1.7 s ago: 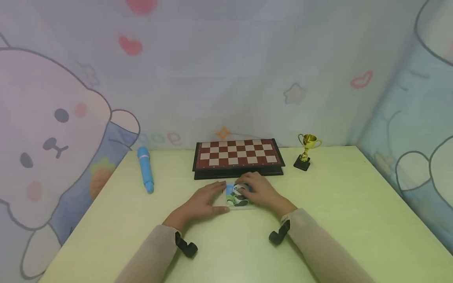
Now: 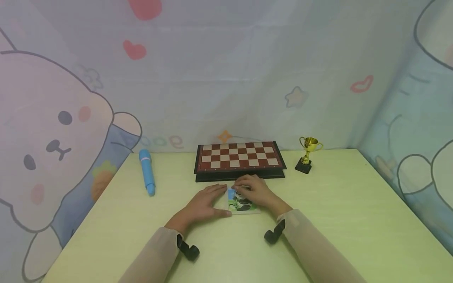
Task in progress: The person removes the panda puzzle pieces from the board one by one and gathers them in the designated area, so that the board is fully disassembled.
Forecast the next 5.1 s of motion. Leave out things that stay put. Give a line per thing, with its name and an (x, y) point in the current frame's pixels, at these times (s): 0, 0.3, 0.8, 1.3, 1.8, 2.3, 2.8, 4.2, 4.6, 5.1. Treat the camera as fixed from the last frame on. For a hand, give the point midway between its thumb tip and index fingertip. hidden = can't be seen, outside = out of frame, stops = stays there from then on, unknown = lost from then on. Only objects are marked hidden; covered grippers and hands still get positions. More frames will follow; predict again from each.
right hand: (232, 185) (232, 185) (232, 184) (233, 183) (233, 181) (231, 185) (232, 186) (230, 194) (231, 189) (232, 196)

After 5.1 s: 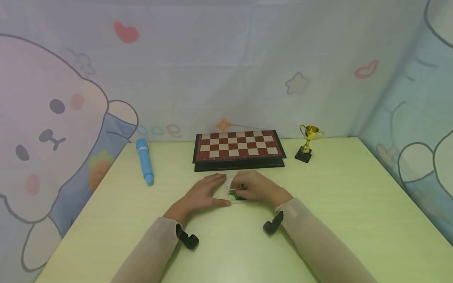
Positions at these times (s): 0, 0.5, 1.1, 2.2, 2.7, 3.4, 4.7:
blue sky corner puzzle piece: (233, 189) (236, 177) (271, 174) stops
right hand: (231, 187) (234, 175) (266, 170) (266, 168) (263, 170) (234, 177) (234, 175)

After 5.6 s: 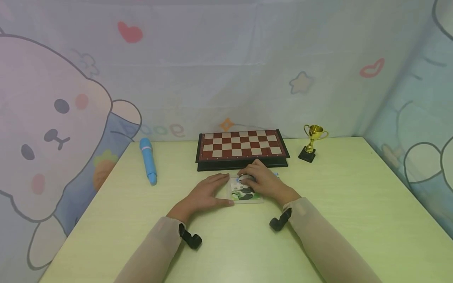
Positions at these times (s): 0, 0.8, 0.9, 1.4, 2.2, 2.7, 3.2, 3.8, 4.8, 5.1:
panda face puzzle piece: (242, 179) (244, 179) (244, 179) (247, 177) (268, 172) (287, 174) (286, 175) (285, 175) (288, 176) (289, 176)
right hand: (238, 176) (240, 177) (240, 177) (241, 176) (262, 167) (282, 168) (281, 170) (281, 170) (254, 176) (250, 178)

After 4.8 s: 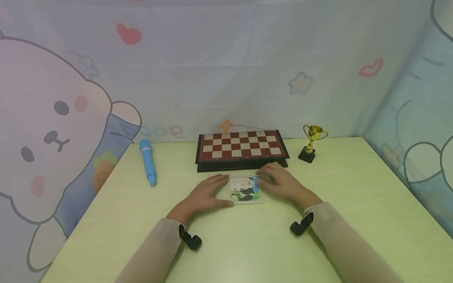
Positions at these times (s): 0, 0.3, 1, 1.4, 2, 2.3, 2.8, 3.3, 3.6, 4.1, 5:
panda ear and sky corner puzzle piece: (253, 181) (253, 181) (253, 181) (254, 181) (254, 181) (254, 180) (256, 178) (266, 173) (274, 172) (298, 171) (300, 175)
right hand: (254, 177) (250, 179) (250, 179) (250, 180) (251, 179) (251, 179) (252, 176) (259, 170) (267, 169) (290, 167) (294, 169)

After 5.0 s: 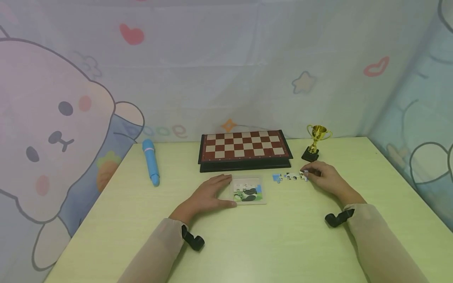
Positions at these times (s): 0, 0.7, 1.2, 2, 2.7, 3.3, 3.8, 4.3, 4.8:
right hand: (297, 170) (296, 171) (298, 168) (298, 166) (271, 172) (235, 186) (235, 188) (235, 186) (238, 180)

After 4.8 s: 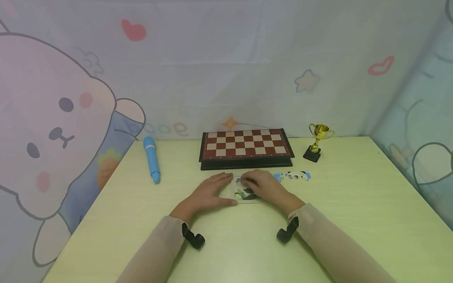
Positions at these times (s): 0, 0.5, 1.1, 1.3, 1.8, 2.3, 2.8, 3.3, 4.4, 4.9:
blue and green edge puzzle piece: (240, 182) (241, 178) (246, 178) (256, 179) (277, 181) (281, 187) stops
right hand: (239, 179) (239, 176) (244, 175) (252, 175) (273, 177) (277, 183) (276, 186) (276, 186) (277, 184) (275, 182)

